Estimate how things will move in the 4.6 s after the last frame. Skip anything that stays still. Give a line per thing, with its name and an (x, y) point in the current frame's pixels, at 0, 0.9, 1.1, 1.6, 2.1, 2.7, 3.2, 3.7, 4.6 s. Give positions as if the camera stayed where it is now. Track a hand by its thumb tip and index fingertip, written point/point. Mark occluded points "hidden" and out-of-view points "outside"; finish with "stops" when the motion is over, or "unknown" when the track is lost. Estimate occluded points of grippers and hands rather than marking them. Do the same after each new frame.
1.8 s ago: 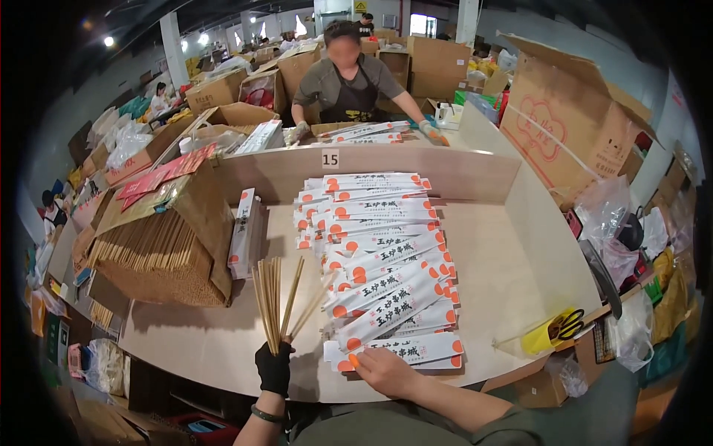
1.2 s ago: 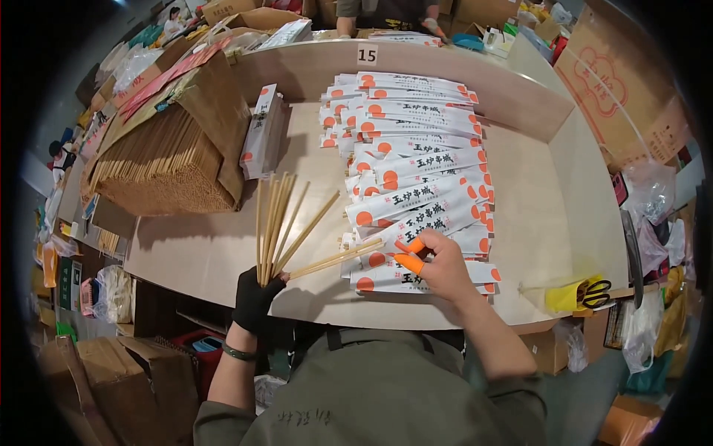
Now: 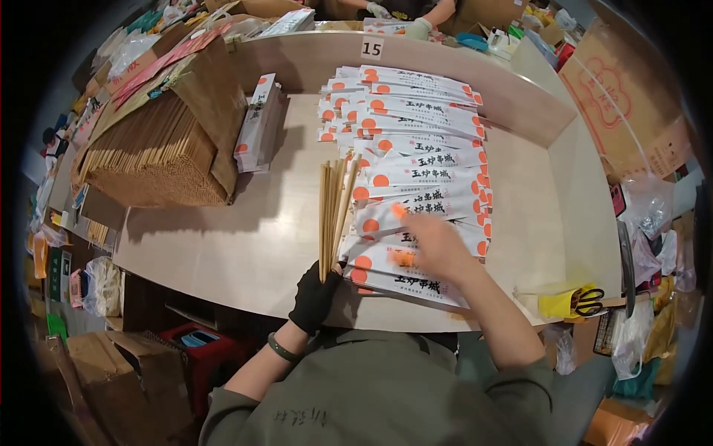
small bunch of bamboo chopsticks: (333, 217) (356, 234) (359, 239) (375, 244) (288, 231) (270, 246) (267, 258) (278, 205) (301, 251)
stack of empty paper sleeves: (407, 281) (424, 291) (426, 294) (429, 294) (425, 288) stops
white and orange paper sleeve: hidden hidden hidden hidden (427, 288) (429, 282) (440, 283) (421, 241) (421, 241)
white and orange paper sleeve: hidden hidden hidden hidden hidden hidden hidden (422, 286) (444, 275)
left hand: (338, 268)/(339, 262) (355, 282)/(349, 274) (359, 293)/(356, 285) (363, 297)/(360, 286) (287, 262)/(284, 262) (286, 291)/(286, 290) (275, 299)/(273, 299) (294, 248)/(301, 257) (284, 293)/(282, 291)
right hand: (402, 254)/(401, 216) (398, 305)/(383, 260) (400, 315)/(387, 269) (410, 307)/(400, 275) (392, 313)/(384, 294) (389, 296)/(397, 289) (393, 290)/(404, 287) (385, 285)/(381, 265) (402, 280)/(411, 275)

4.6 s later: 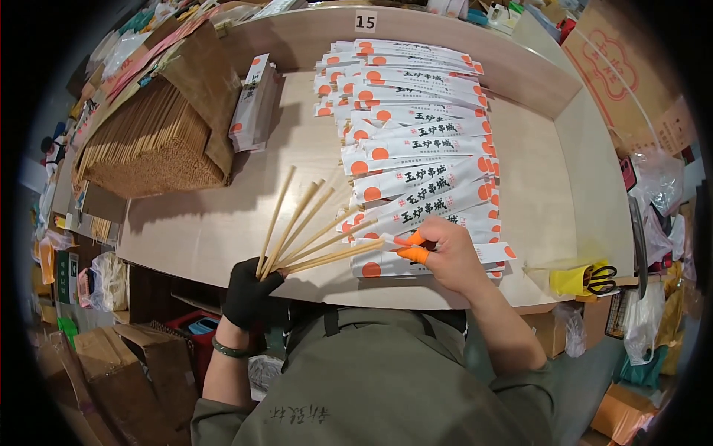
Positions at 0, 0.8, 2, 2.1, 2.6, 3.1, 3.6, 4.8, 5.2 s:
small bunch of bamboo chopsticks: (299, 229) (311, 194) (324, 235) (319, 234) (306, 231) (284, 198) (284, 184) (275, 174) (298, 190)
white and orange paper sleeve: (448, 248) (422, 191) (422, 191) (422, 191) (422, 191) (422, 191) (422, 191) hidden hidden
white and orange paper sleeve: hidden (434, 265) (448, 237) (449, 233) (449, 235) (418, 244) (426, 198) stops
white and orange paper sleeve: hidden hidden hidden hidden hidden hidden (437, 263) (406, 246) (422, 214)
left hand: (282, 273)/(281, 271) (294, 234)/(289, 229) (288, 265)/(283, 261) (284, 263)/(281, 260) (275, 264)/(275, 262) (308, 231)/(316, 224) (286, 225)/(301, 227) (314, 221)/(337, 207) (292, 228)/(307, 226)
right hand: (403, 255)/(413, 248) (396, 290)/(393, 278) (398, 237)/(406, 233) (405, 234)/(414, 229) (403, 246)/(409, 236) (372, 255)/(371, 247) (397, 282)/(397, 273) (348, 267)/(344, 252) (397, 279)/(398, 270)

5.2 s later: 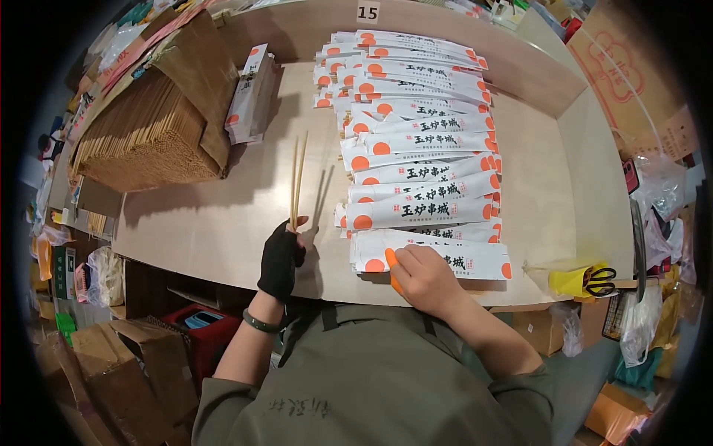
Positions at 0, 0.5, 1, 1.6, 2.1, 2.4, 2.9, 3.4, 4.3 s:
small bunch of bamboo chopsticks: (297, 184) (336, 245) hidden hidden hidden hidden hidden hidden hidden
pile of filled chopstick sleeves: (416, 127) (416, 127) (416, 127) (416, 104) (417, 125) (417, 125) (417, 125) (412, 111) (422, 106)
white and orange paper sleeve: (437, 262) (450, 243) (418, 217) (449, 111) (448, 141) (448, 141) (448, 141) (450, 150) hidden
left hand: (291, 222)/(305, 220) (286, 276)/(290, 269) (363, 222)/(343, 182) (403, 279)/(413, 251) (380, 281)/(391, 248) (376, 279)/(390, 247) (377, 282)/(390, 251) (353, 188)/(345, 137) (239, 116)/(230, 109)
right hand: (397, 276)/(399, 267) (408, 245)/(419, 243) (357, 228)/(360, 219) (422, 149)/(408, 121) (451, 291)/(437, 243) (450, 285)/(432, 246) (452, 288)/(432, 249) (412, 215)/(398, 185) (415, 180)/(399, 158)

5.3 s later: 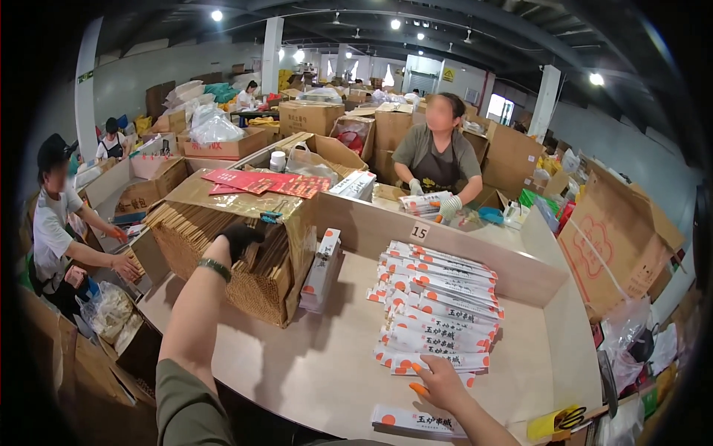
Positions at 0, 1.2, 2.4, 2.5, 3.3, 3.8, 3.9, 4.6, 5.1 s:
large bunch of bamboo chopsticks: (256, 248) (328, 354) (330, 361) (330, 363) (321, 372) (332, 336) (333, 345) (304, 357) (323, 359)
white and orange paper sleeve: hidden (427, 418) (430, 420) (430, 421) (444, 412) (444, 389) stops
white and orange paper sleeve: hidden hidden hidden hidden hidden (429, 423) (429, 422) (442, 412) (434, 414)
left hand: (261, 237)/(259, 239) (356, 407)/(361, 389) (345, 414)/(342, 412) (345, 415)/(341, 414) (305, 408)/(300, 405) (338, 383)/(335, 386) (334, 389)/(331, 392) (303, 402)/(295, 398) (314, 399)/(311, 391)
right hand: (412, 387)/(414, 369) (404, 415)/(409, 396) (405, 429)/(404, 420) (405, 429)/(404, 420) (416, 415)/(419, 412) (402, 430)/(397, 422) (401, 429)/(398, 423) (410, 412)/(418, 412) (405, 413)/(410, 408)

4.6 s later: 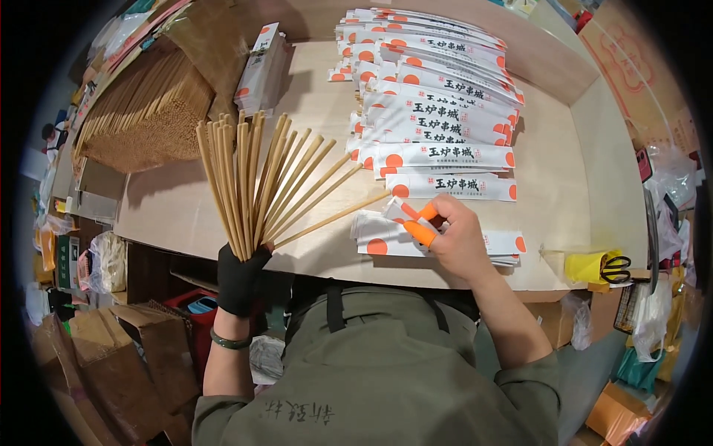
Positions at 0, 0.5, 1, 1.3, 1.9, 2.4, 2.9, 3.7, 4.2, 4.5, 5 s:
large bunch of bamboo chopsticks: (254, 184) (274, 177) (270, 148) (258, 171) (266, 211) (280, 149) (254, 181) (278, 123) (262, 159) (264, 168) (274, 195)
white and orange paper sleeve: (457, 227) (444, 230) (422, 176) (422, 176) (422, 176) (422, 176) (422, 176) hidden hidden hidden hidden
white and orange paper sleeve: hidden hidden (443, 238) (449, 229) (447, 236) (441, 189) (441, 189) (441, 189) (441, 189) (441, 189) hidden
white and orange paper sleeve: hidden hidden hidden hidden hidden (440, 243) (459, 220) (421, 201) stops
white and orange paper sleeve: hidden hidden hidden hidden hidden hidden hidden hidden (442, 244) (444, 245) (451, 233)
left hand: (269, 246)/(262, 244) (275, 238)/(273, 227) (292, 210)/(291, 211) (275, 232)/(272, 232) (262, 243)/(250, 232) (306, 207)/(302, 206) (275, 235)/(271, 242) (317, 197)/(322, 191) (282, 214)/(282, 216) (277, 224)/(275, 226) (269, 238)/(258, 234)
right hand: (409, 229)/(421, 228) (400, 233)/(406, 223) (402, 260)/(402, 252) (404, 242)/(413, 237) (407, 242)/(416, 233) (395, 260)/(396, 249) (410, 220)/(422, 220) (372, 227)/(369, 205) (400, 256)/(408, 250) (399, 251)/(409, 246) (411, 237)/(424, 232)

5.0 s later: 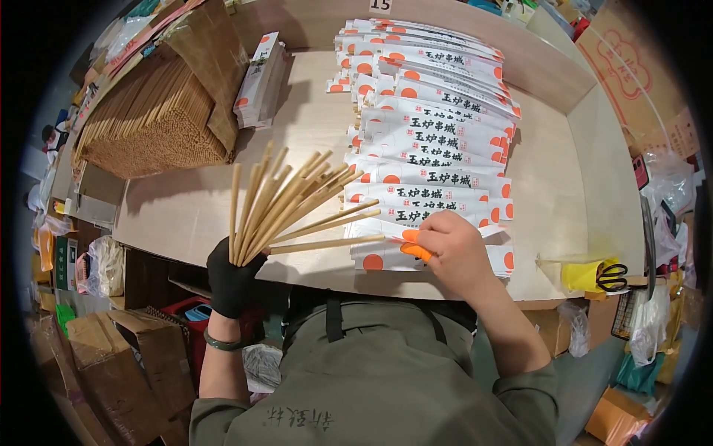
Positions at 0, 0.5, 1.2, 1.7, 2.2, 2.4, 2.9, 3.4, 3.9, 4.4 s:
large bunch of bamboo chopsticks: (273, 206) (266, 193) (311, 140) (275, 184) (284, 192) (284, 191) (244, 165) (263, 182) (279, 152) (263, 170)
white and orange paper sleeve: (448, 245) (455, 237) (424, 189) (424, 189) (424, 189) (424, 189) (424, 189) (424, 189) hidden hidden
white and orange paper sleeve: hidden hidden (447, 259) (453, 242) (461, 237) (458, 239) (463, 220) (455, 232) (442, 193) (442, 193)
left hand: (267, 249)/(256, 244) (270, 243)/(262, 236) (318, 204)/(311, 204) (282, 238)/(278, 238) (273, 251)/(266, 245) (274, 249)/(268, 242) (265, 233)/(262, 233) (268, 242)/(264, 240) (298, 209)/(299, 217) (278, 228)/(277, 227)
right hand: (408, 249)/(421, 244) (415, 238)/(431, 234) (408, 270)/(400, 255) (408, 245)/(420, 242) (429, 235)/(434, 230) (425, 240)/(422, 232) (434, 226)/(441, 220) (424, 239)/(428, 231) (400, 268)/(395, 250) (399, 263)/(411, 262)

